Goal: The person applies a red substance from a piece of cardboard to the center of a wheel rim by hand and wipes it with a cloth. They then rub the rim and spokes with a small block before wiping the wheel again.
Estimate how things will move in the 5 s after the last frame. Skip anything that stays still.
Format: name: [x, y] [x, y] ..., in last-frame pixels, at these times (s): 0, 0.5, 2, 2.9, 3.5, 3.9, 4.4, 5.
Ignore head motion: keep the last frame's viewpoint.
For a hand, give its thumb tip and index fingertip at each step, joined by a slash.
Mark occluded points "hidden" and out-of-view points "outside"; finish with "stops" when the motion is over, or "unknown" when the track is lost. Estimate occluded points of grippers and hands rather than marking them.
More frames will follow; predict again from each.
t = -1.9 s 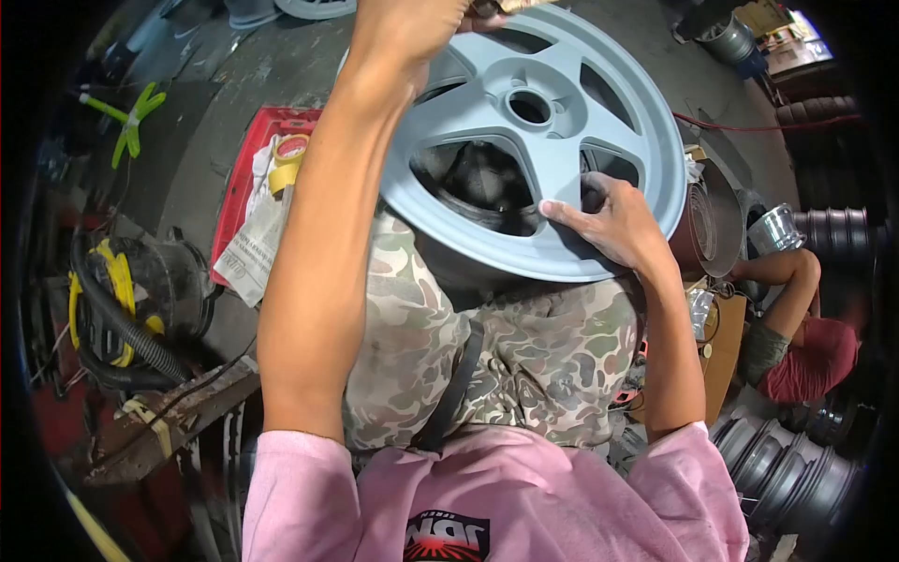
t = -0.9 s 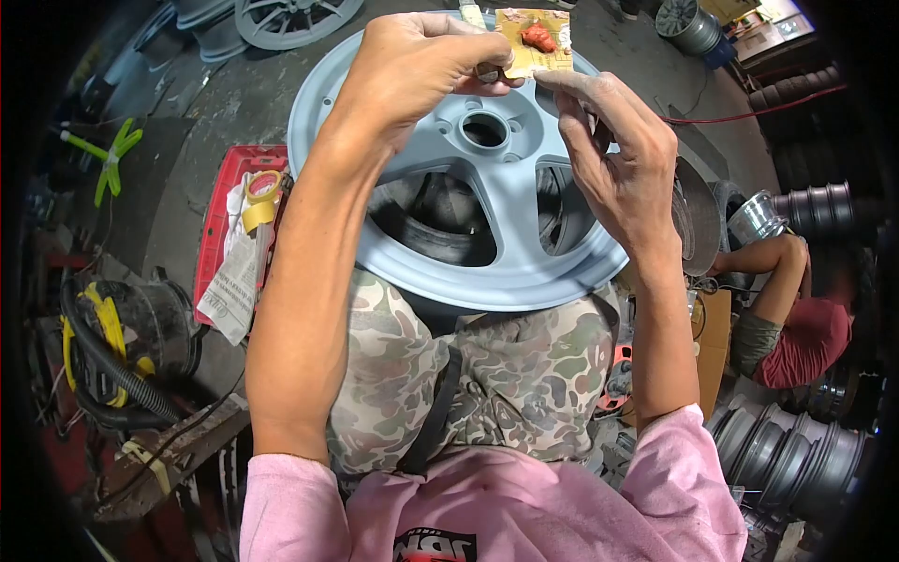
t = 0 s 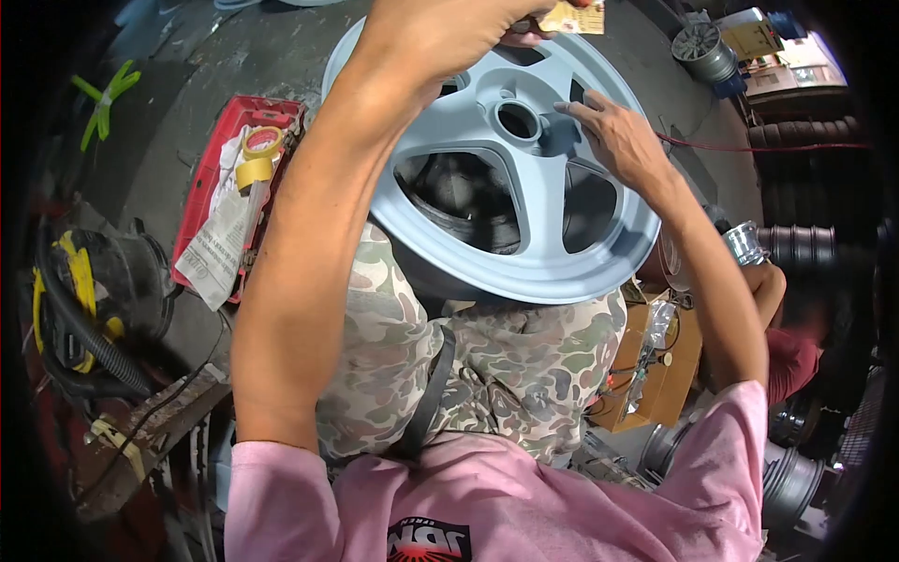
cardboard piece with red putty: [573, 11] outside [554, 0] [549, 8] [534, 6] [523, 2] [539, 10] [536, 12]
left hand: outside/[540, 6] outside/[534, 10] outside/[534, 10] outside/[517, 13] outside/[509, 8] outside/[487, 7] outside/[508, 13] [512, 0]/[506, 16]
right hand: [584, 122]/[563, 101] [571, 129]/[554, 119] [570, 132]/[568, 127] [606, 143]/[577, 123] [568, 130]/[559, 128] [571, 134]/[562, 126] [584, 136]/[556, 118] [576, 132]/[554, 117]

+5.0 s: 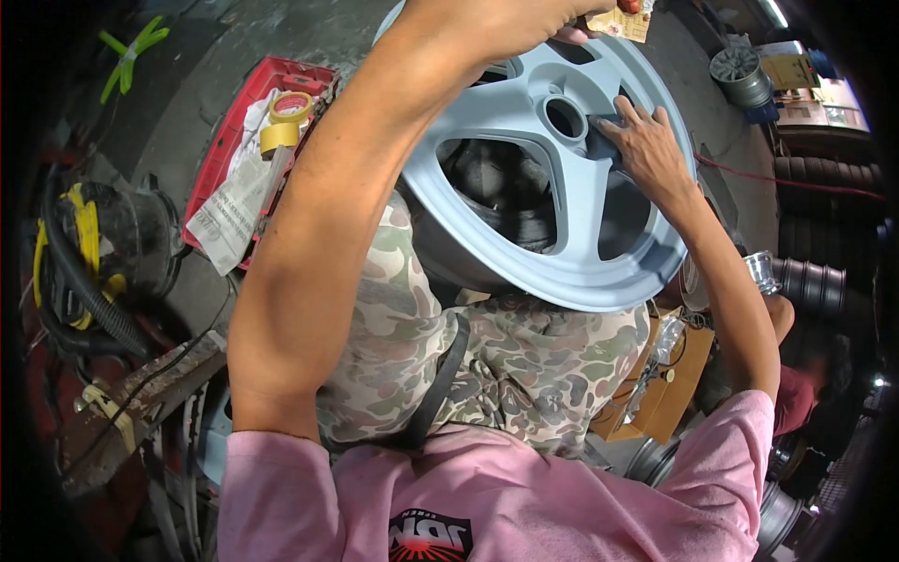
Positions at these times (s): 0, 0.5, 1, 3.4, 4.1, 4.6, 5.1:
cardboard piece with red putty: [624, 13] [609, 10] [605, 15] [587, 19] [582, 11] [573, 5] [566, 1]
left hand: outside/[592, 9] outside/[583, 3] outside/[600, 9] outside/[574, 6] outside unknown
right hand: [623, 136]/[602, 117] [668, 133]/[636, 99] [678, 155]/[668, 123] [619, 117]/[600, 114] [638, 122]/[621, 109] [618, 122]/[602, 120] unknown

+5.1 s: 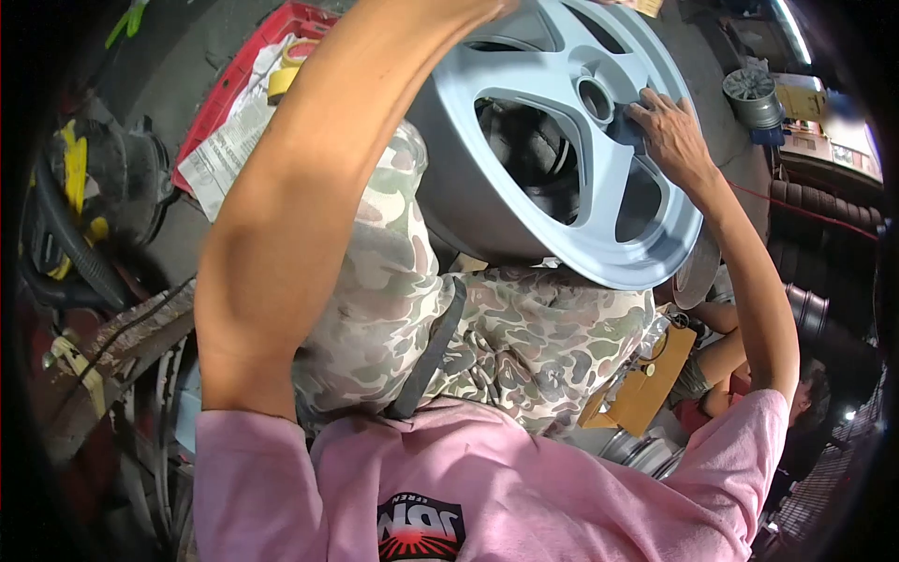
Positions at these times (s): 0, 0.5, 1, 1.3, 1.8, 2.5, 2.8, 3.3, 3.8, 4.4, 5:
light grey five-spoke wheel rim: [591, 101] [591, 101] [591, 101] [591, 101] [591, 101] [559, 110] [540, 127] [521, 126] [527, 131] stops
cardboard piece with red putty: outside outside outside [609, 24] [644, 65] outside outside outside outside stops

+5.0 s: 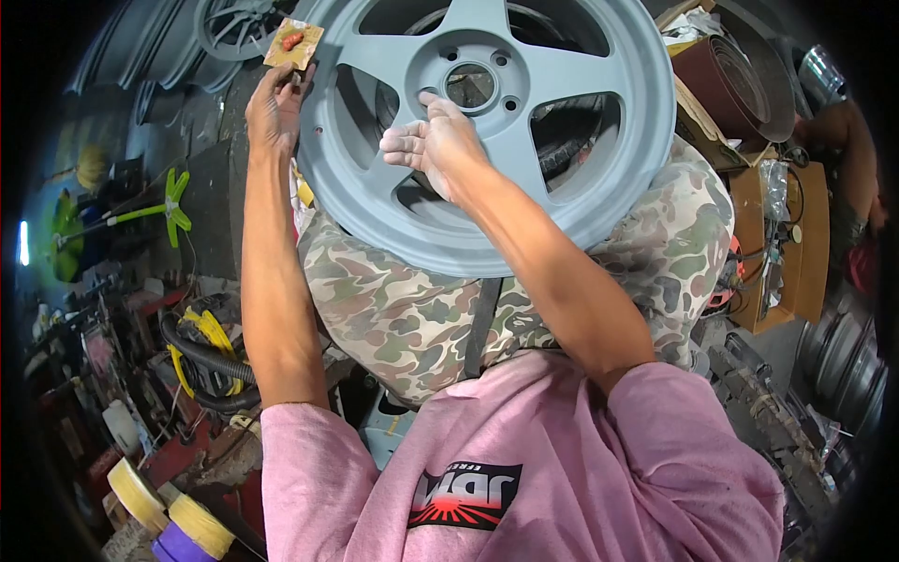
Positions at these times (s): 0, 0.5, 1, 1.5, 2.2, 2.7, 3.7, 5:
light grey five-spoke wheel rim: [471, 87] [472, 87] [472, 87] [471, 87] [468, 86] [461, 18] [452, 15] [394, 22]
cardboard piece with red putty: [294, 44] [295, 43] [296, 43] [296, 44] [283, 37] [268, 15] [264, 19] outside
left hand: [284, 65]/[289, 63] [285, 65]/[290, 60] [287, 64]/[289, 61] [286, 66]/[290, 63] [278, 55]/[278, 58] [264, 19]/[263, 21] [254, 29]/[259, 28] [305, 1]/outside
right hand: [437, 100]/[426, 101] [437, 93]/[421, 101] [424, 97]/[427, 96] [426, 100]/[416, 100] [652, 76]/[655, 72] outside outside outside

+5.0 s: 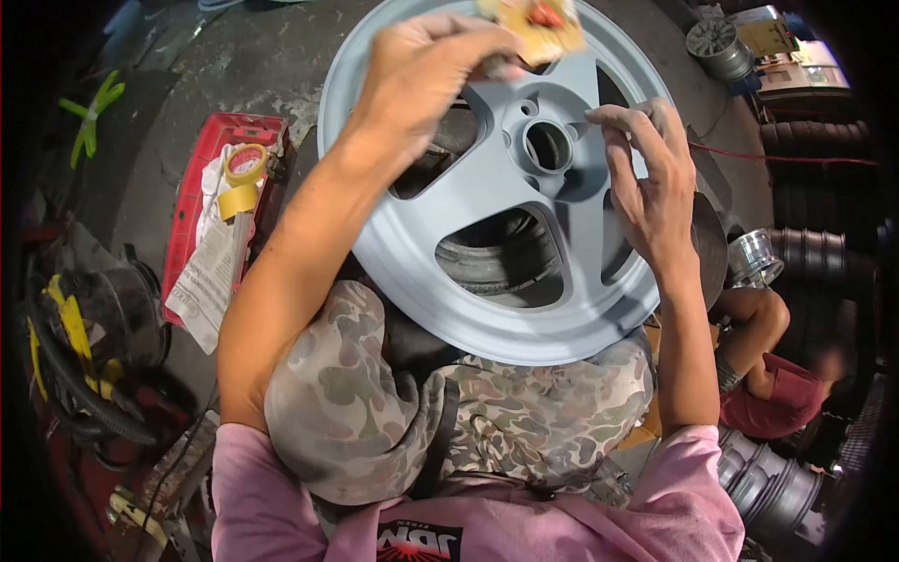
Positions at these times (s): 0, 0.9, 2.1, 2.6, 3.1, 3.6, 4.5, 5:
light grey five-spoke wheel rim: [546, 148] [548, 152] hidden [563, 147] stops
cardboard piece with red putty: [542, 24] [413, 11] hidden hidden hidden hidden hidden hidden
left hand: [511, 38]/[517, 43] [396, 10]/[394, 16] unknown
right hand: [604, 143]/[592, 112] [683, 177]/[702, 138] unknown

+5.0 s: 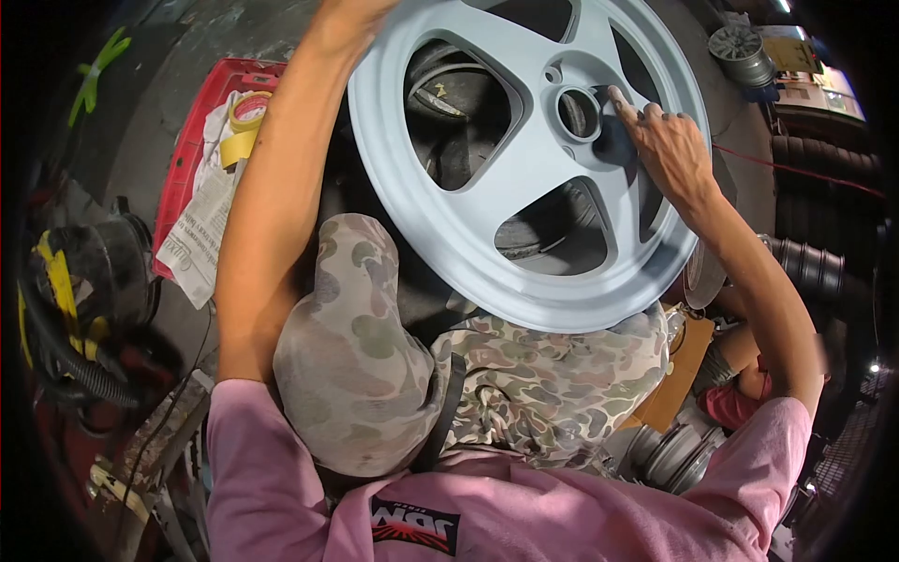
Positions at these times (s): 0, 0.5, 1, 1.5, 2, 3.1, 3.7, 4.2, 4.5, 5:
cardboard piece with red putty: hidden outside [612, 26] outside outside stops
left hand: outside outside [589, 23]/[587, 28] outside outside outside outside outside outside outside
right hand: [646, 125]/[615, 86] [651, 161]/[634, 118] [656, 107]/[642, 58] [647, 143]/[623, 98] [631, 123]/[618, 86] [629, 126]/[615, 90] [631, 122]/[615, 85] [630, 124]/[615, 89] [634, 125]/[617, 88] [641, 133]/[616, 90]

